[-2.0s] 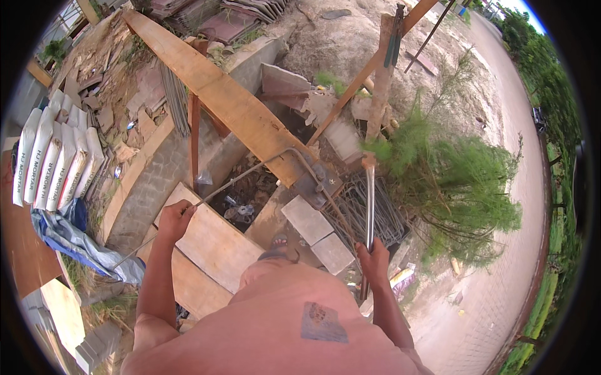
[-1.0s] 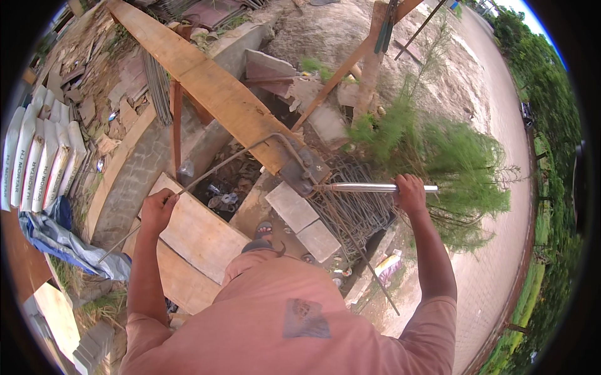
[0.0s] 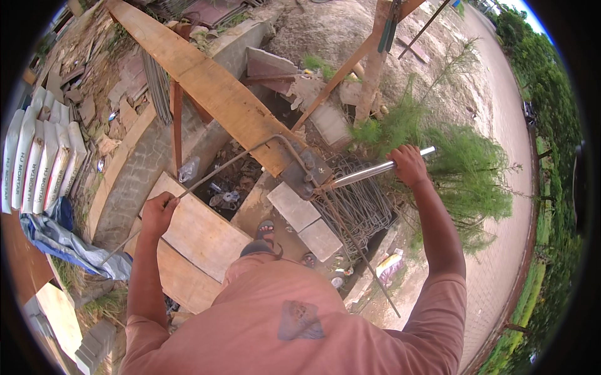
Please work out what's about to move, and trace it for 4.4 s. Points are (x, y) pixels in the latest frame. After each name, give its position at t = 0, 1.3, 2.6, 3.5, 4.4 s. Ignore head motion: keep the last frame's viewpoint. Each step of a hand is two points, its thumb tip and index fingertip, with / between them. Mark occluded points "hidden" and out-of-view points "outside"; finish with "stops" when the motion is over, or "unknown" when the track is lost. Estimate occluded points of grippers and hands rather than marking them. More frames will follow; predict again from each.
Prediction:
bent steel rebar rod: (283, 138) (286, 142) (278, 137) (288, 124) (291, 131)
chrome-handled rebar bending wrench: (372, 172) (360, 143) (340, 219) (348, 212) (334, 231)
left hand: (176, 198)/(173, 202) (376, 285)/(381, 293) (204, 273)/(195, 276) (150, 203)/(145, 206) (157, 210)/(152, 223)
right hand: (391, 157)/(394, 158) (398, 143)/(400, 140) (356, 251)/(365, 250) (369, 253)/(380, 258) (342, 281)/(352, 284)

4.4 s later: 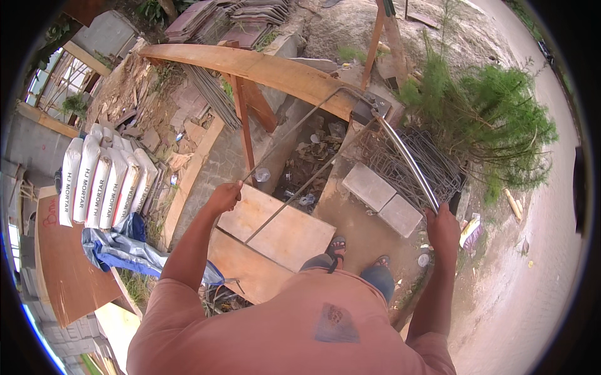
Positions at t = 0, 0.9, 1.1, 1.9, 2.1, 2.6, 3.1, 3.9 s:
bent steel rebar rod: (349, 91) outside outside hidden outside (286, 266) (213, 186) outside
chrome-handled rebar bending wrench: (409, 161) (417, 139) (412, 117) (499, 141) (472, 112) (401, 153) (415, 112) (425, 91)
left hand: (243, 182)/(238, 198) (296, 164)/(303, 177) (377, 111)/(384, 120) unknown
right hand: (430, 211)/(441, 213) (399, 195)/(401, 199) (385, 180)/(383, 174) (463, 178)/(464, 181) (440, 128)/(440, 126) (390, 130)/(389, 126) (396, 94)/(395, 87) (433, 133)/(436, 134)

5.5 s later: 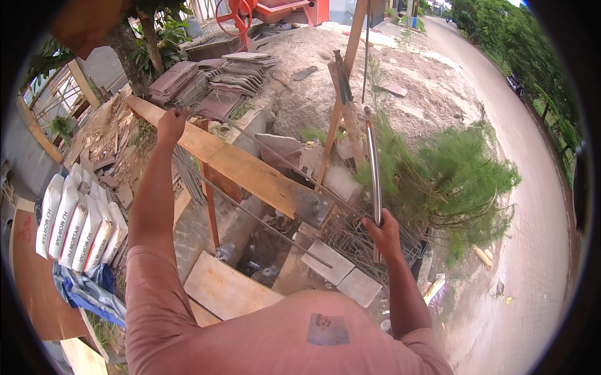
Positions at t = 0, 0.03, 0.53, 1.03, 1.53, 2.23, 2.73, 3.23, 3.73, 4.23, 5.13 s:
bent steel rebar rod: (193, 112) (199, 118) (250, 158) (232, 142) (235, 142) (237, 143) (242, 149) (244, 151) (247, 153) (244, 152) (233, 138)
chrome-handled rebar bending wrench: (375, 169) (376, 178) (383, 210) (352, 188) (399, 215) (387, 210) (390, 212) (389, 211) (383, 202) (380, 201) (383, 211)
left hand: (189, 108)/(179, 119) (195, 117)/(185, 125) (244, 170)/(238, 166) (247, 154)/(230, 147) (244, 155)/(227, 147) (240, 156)/(224, 145) (239, 155)/(223, 146) unknown
right hand: (365, 220)/(373, 222) (367, 222)/(376, 223) (381, 249)/(387, 249) (350, 226)/(360, 229) (407, 240)/(416, 242) (410, 196)/(410, 194) (415, 197)/(414, 195) (402, 189)/(409, 188) (394, 179)/(401, 177) (392, 178)/(395, 174) (412, 187)/(415, 187)

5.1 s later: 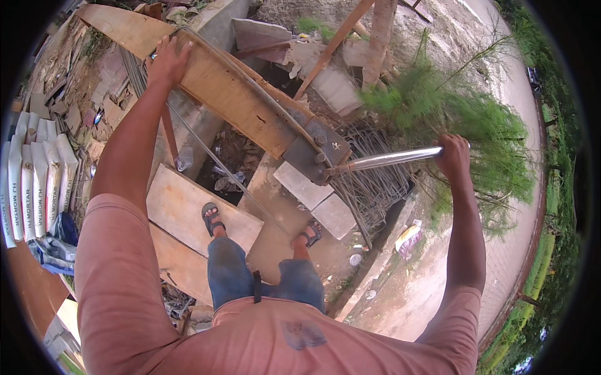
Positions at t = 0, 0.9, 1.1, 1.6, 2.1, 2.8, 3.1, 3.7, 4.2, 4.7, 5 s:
bent steel rebar rod: (186, 29) (193, 28) (191, 30) (204, 43) (185, 31) (187, 31) (182, 37) (140, 10) (175, 23) (179, 26) (180, 21)
chrome-handled rebar bending wrench: (393, 158) (339, 227) (346, 226) (381, 220) (365, 215) (283, 182) (303, 160) (417, 140) (377, 125) (377, 126) (377, 135)
left hand: (189, 46)/(171, 36) (194, 42)/(177, 32) (196, 45)/(179, 35) (198, 49)/(176, 38) (195, 49)/(174, 39) (153, 68)/(150, 59) (160, 65)/(151, 58) (161, 6)/(163, 10) (174, 30)/(166, 33) (185, 54)/(173, 43) (186, 57)/(164, 48)
right hand: (438, 144)/(442, 146) (346, 294)/(351, 302) (356, 290)/(363, 300) (407, 250)/(412, 256) (392, 242)/(395, 247) (291, 224)/(299, 223) (303, 214)/(311, 221) (361, 193)/(359, 202) (348, 172)/(345, 185) (343, 175)/(344, 191) (355, 184)/(355, 195)

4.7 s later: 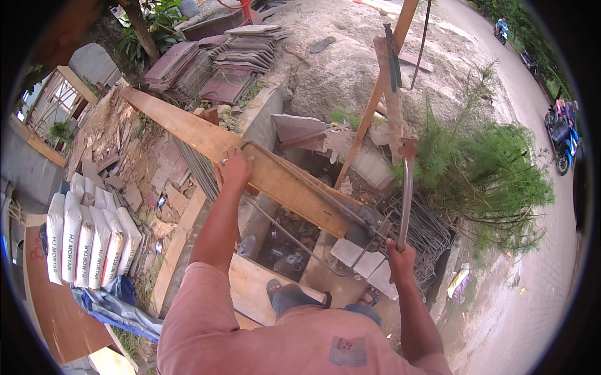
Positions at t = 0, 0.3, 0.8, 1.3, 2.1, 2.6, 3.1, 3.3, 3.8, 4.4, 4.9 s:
bent steel rebar rod: (252, 143) (255, 142) (251, 142) (250, 143) (249, 142) (244, 135) (254, 138) (248, 137) (259, 143) (259, 148) (356, 208)
chrome-handled rebar bending wrench: (407, 197) (408, 203) (432, 224) (426, 212) (420, 212) (424, 209) (424, 251) (396, 274) (407, 261) (391, 278) (429, 246)
left hand: (249, 158)/(236, 148) (251, 162)/(230, 153) (250, 161)/(229, 151) (248, 162)/(227, 151) (248, 162)/(227, 151) (241, 154)/(224, 142) (256, 150)/(235, 140) (248, 147)/(228, 138) (289, 208)/(291, 188) (316, 263)/(306, 250) (359, 222)/(329, 218)
right hand: (388, 240)/(391, 252) (398, 245)/(400, 253) (449, 212)/(455, 213) (437, 186)/(448, 185) (444, 172)/(451, 170) (454, 184)/(462, 185) (452, 276)/(456, 277) (413, 322)/(418, 328) (413, 298)/(420, 306) (417, 306)/(428, 306) (431, 292)/(435, 295)

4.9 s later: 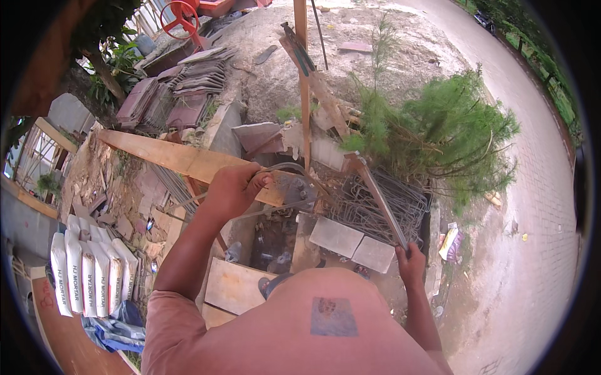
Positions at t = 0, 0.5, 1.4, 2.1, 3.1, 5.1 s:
bent steel rebar rod: (272, 171) (271, 179) (269, 183) (265, 182) (268, 180) (273, 184)
chrome-handled rebar bending wrench: (382, 203) (362, 207) (374, 237) (376, 231) (363, 228) (353, 167)
left hand: (272, 179)/(253, 184) (262, 186)/(255, 209) (261, 192)/(255, 203) (258, 191)/(251, 203) (261, 187)/(258, 206) (266, 192)/(262, 213)
right hand: (397, 248)/(404, 251) (386, 244)/(395, 246) (408, 261)/(419, 257) (407, 254)/(419, 253) (395, 252)/(403, 264) (372, 146)/(370, 142)

